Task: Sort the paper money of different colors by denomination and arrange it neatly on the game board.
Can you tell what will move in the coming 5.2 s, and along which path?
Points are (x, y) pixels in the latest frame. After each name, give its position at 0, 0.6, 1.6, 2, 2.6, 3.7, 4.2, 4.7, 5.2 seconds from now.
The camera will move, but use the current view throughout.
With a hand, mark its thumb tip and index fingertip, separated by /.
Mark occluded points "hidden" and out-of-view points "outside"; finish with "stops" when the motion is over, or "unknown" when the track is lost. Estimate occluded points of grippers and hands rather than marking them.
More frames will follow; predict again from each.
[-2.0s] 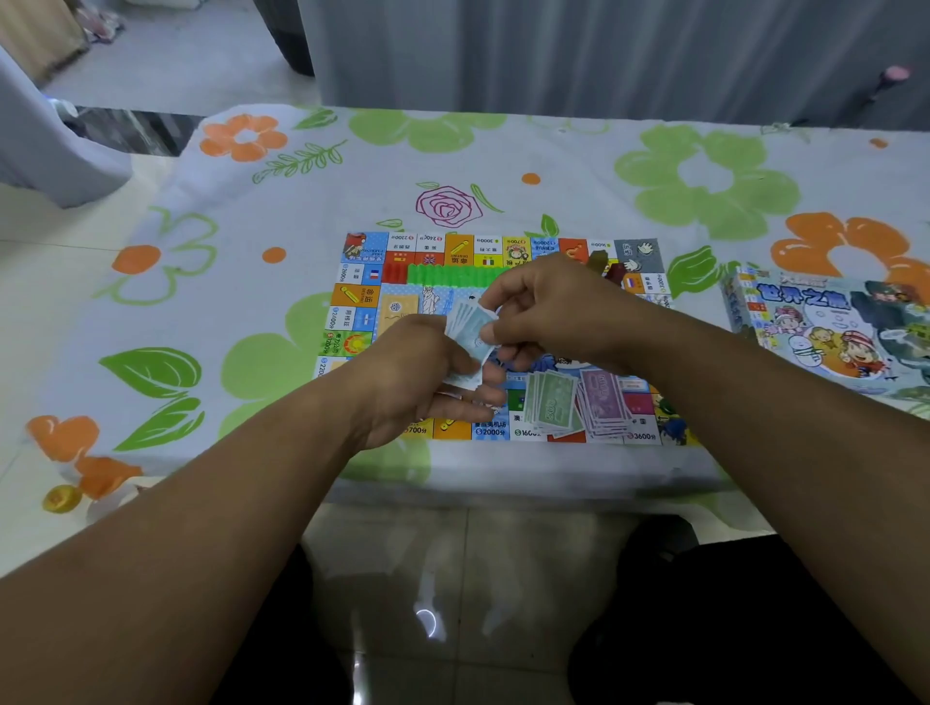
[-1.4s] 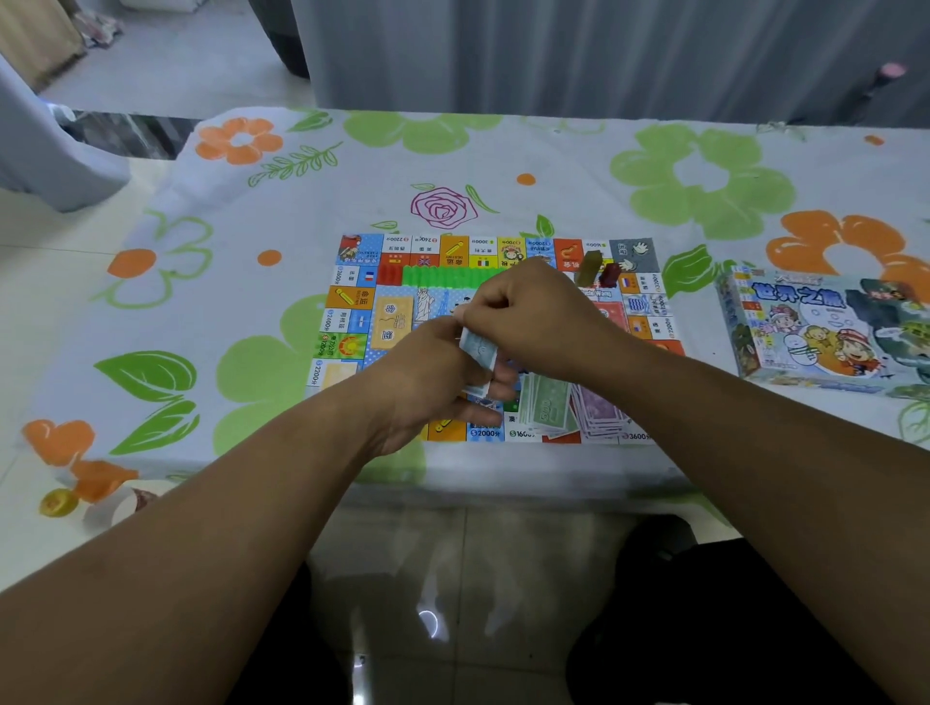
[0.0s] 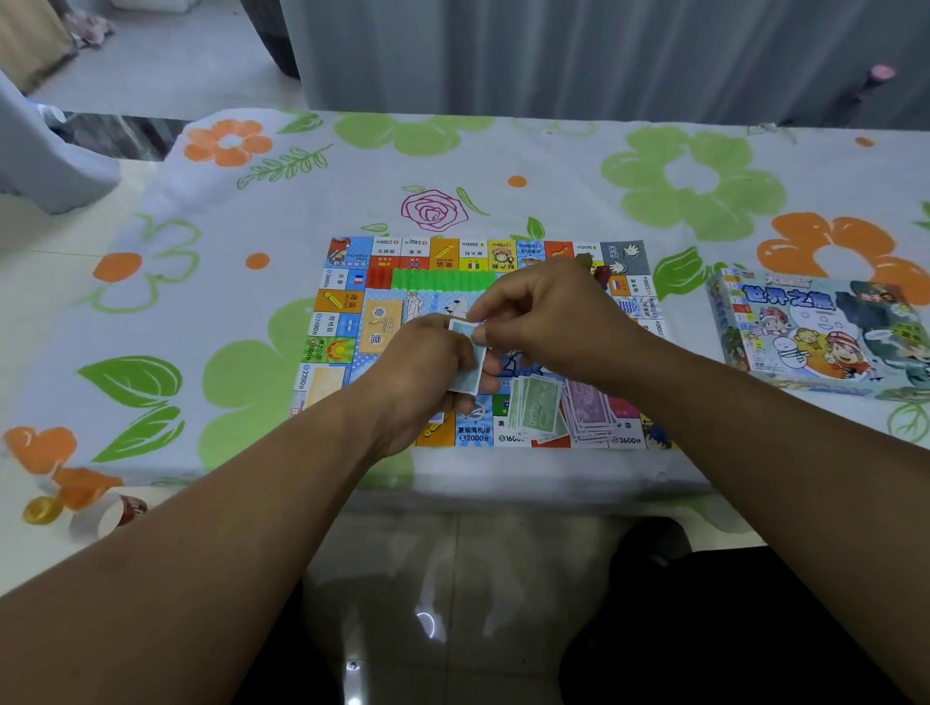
light blue paper money stack: (468, 356) (481, 391) (478, 389) (473, 387) (481, 393) (481, 393) hidden hidden hidden
green paper money stack: (538, 404) (538, 404) (538, 404) (538, 404) (538, 404) (534, 403) (518, 380) (505, 376) (510, 365)
left hand: (458, 361)/(487, 341) (425, 374)/(443, 385) (473, 448)/(486, 430) (476, 449)/(488, 434) (512, 459)/(539, 438) (545, 473)/(551, 446) (526, 404)/(524, 380) (512, 403)/(536, 400) (520, 374)/(531, 382)
right hand: (480, 332)/(474, 326) (496, 379)/(499, 366) (484, 390)/(486, 375) (486, 389)/(485, 372) (537, 389)/(529, 365) (535, 405)/(537, 392) (521, 384)/(509, 363) (513, 355)/(498, 332) (466, 324)/(483, 347)

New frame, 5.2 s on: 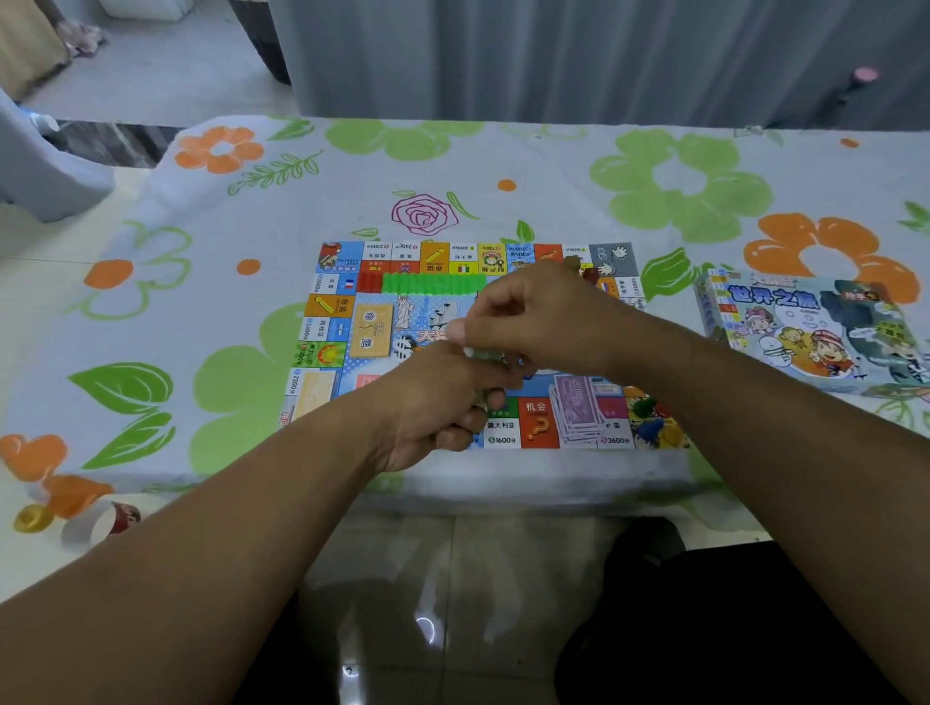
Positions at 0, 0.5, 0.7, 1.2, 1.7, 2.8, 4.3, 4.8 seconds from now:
green paper money stack: (487, 366) (488, 362) (482, 362) (484, 365) (485, 361) (518, 360) (521, 392) (518, 391)
left hand: (507, 376)/(518, 383) (497, 381)/(524, 387) (496, 377)/(525, 382) (515, 378)/(530, 390) (509, 366)/(521, 376) (527, 380)/(529, 383) (519, 452)/(532, 423) (522, 455)/(534, 424)
right hand: (452, 327)/(469, 350) (454, 309)/(495, 348) (483, 323)/(483, 326) (478, 332)/(475, 331) (491, 328)/(482, 325) (523, 341)/(523, 330) (520, 395)/(527, 382) (525, 392)/(523, 363)

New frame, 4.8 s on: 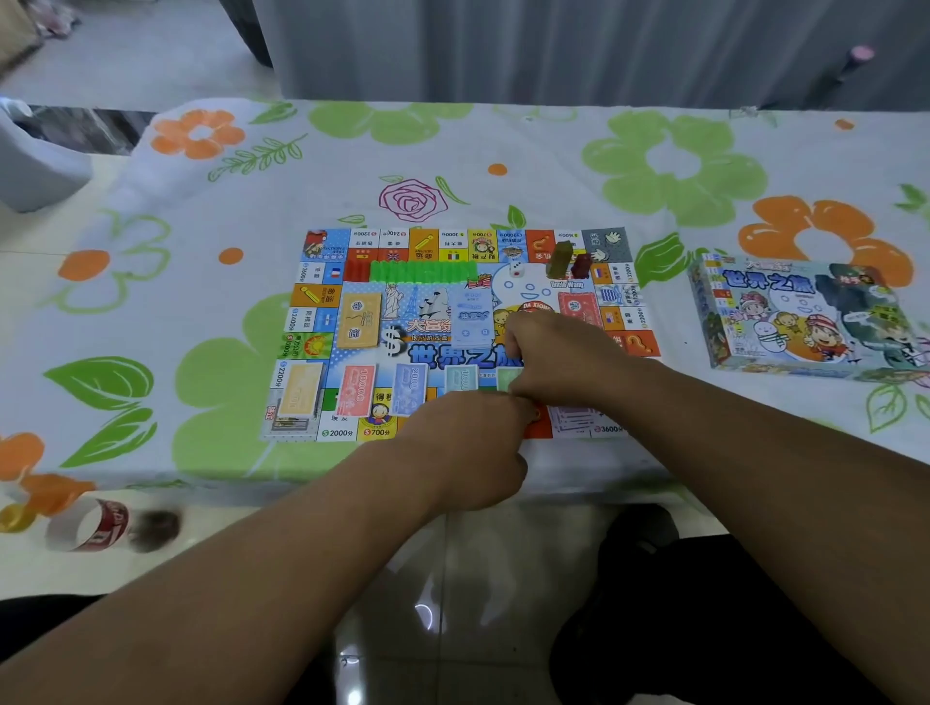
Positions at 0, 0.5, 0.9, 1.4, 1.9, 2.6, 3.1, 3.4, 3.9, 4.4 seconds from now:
green paper money stack: (509, 381) (530, 391) stops
purple paper money stack: (573, 417) (573, 417) (589, 398) (594, 400) (599, 402) (567, 362) (554, 367) (552, 354) (581, 345) (585, 342)
left hand: (514, 446)/(526, 415) (545, 462)/(559, 426) (573, 486)/(575, 447) (576, 485)/(575, 446) (575, 483)/(573, 446) (532, 377)/(553, 361) (512, 376)/(548, 362) (506, 373)/(541, 359) (509, 359)/(542, 336) (515, 355)/(546, 339)
right hand: (517, 382)/(514, 352) (576, 368)/(552, 351) (570, 405)/(552, 369) (572, 383)/(556, 374) (574, 392)/(567, 374) (527, 346)/(510, 319) (497, 317)/(484, 313) (518, 320)/(503, 309) (527, 314)/(516, 307) (537, 316)/(527, 310)

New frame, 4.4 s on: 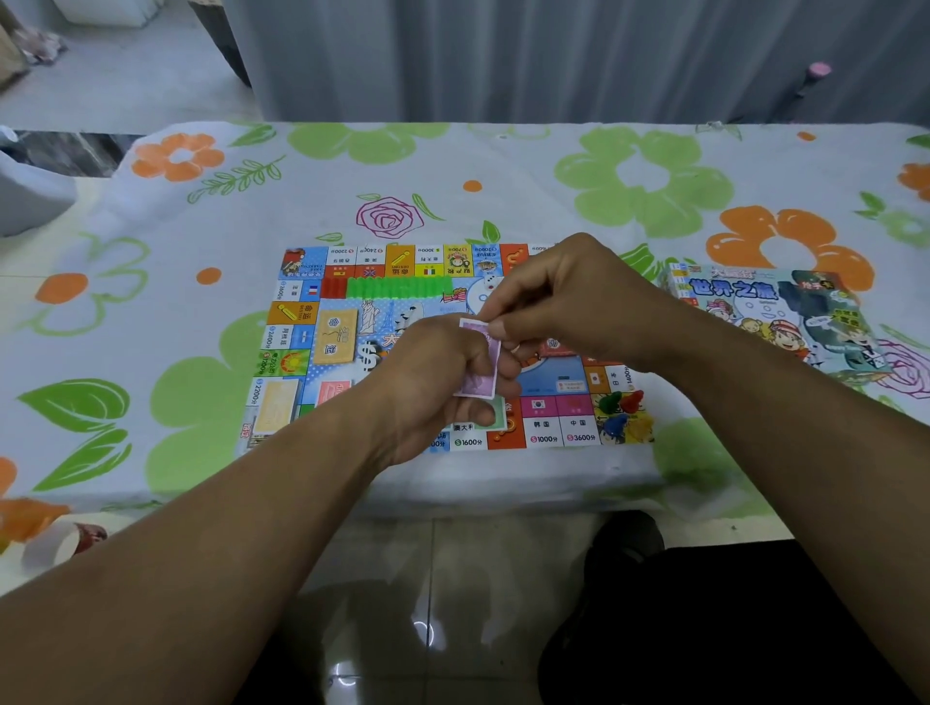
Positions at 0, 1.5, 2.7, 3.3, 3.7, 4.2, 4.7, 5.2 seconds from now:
purple paper money stack: (480, 359) (529, 362) (548, 401) (543, 393) (541, 391) (543, 394) (542, 396) (547, 402)
left hand: (481, 368)/(510, 351) (525, 372)/(546, 370) (525, 429)/(548, 436) (548, 450)/(558, 423) (545, 447)/(555, 417) (550, 449)/(559, 416) (552, 453)/(558, 425) (508, 392)/(509, 394)
right hand: (501, 329)/(491, 323) (543, 348)/(539, 331) (551, 387)/(554, 374) (548, 388)/(548, 379) (551, 388)/(553, 376) (548, 386)/(550, 377) (550, 393)/(551, 377) (550, 341)/(557, 342)

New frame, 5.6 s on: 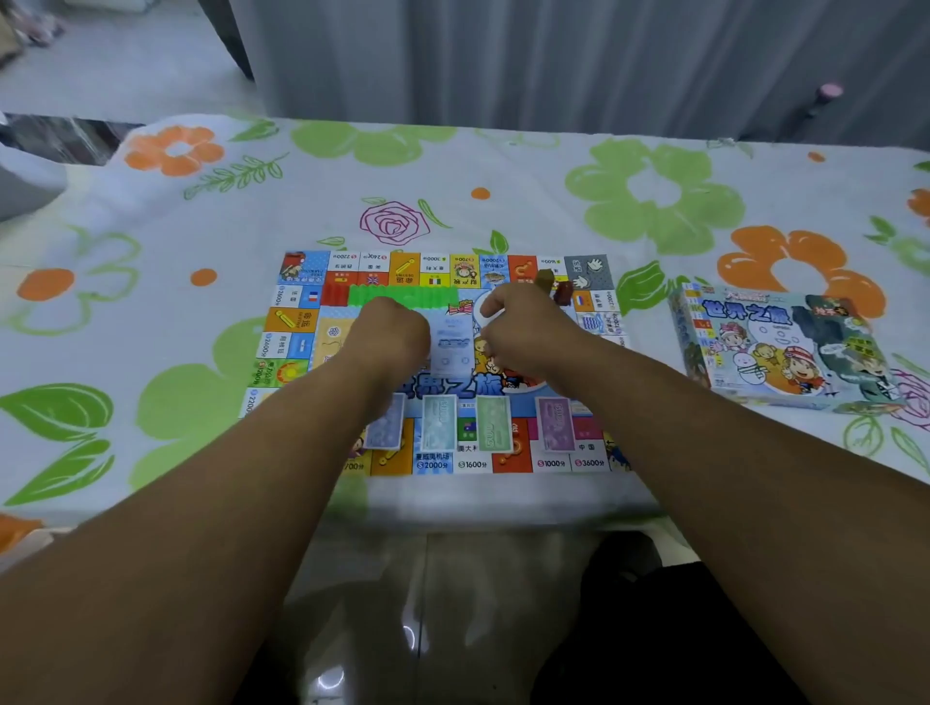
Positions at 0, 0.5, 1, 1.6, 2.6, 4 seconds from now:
left hand: (410, 356)/(415, 349) (426, 356)/(428, 343) (417, 355)/(411, 326) (438, 373)/(425, 323) (439, 373)/(423, 322) (421, 352)/(407, 311)
right hand: (502, 344)/(506, 334) (495, 346)/(499, 336) (495, 327)/(465, 291) (482, 326)/(457, 301) (485, 325)/(465, 312) (494, 332)/(488, 320)

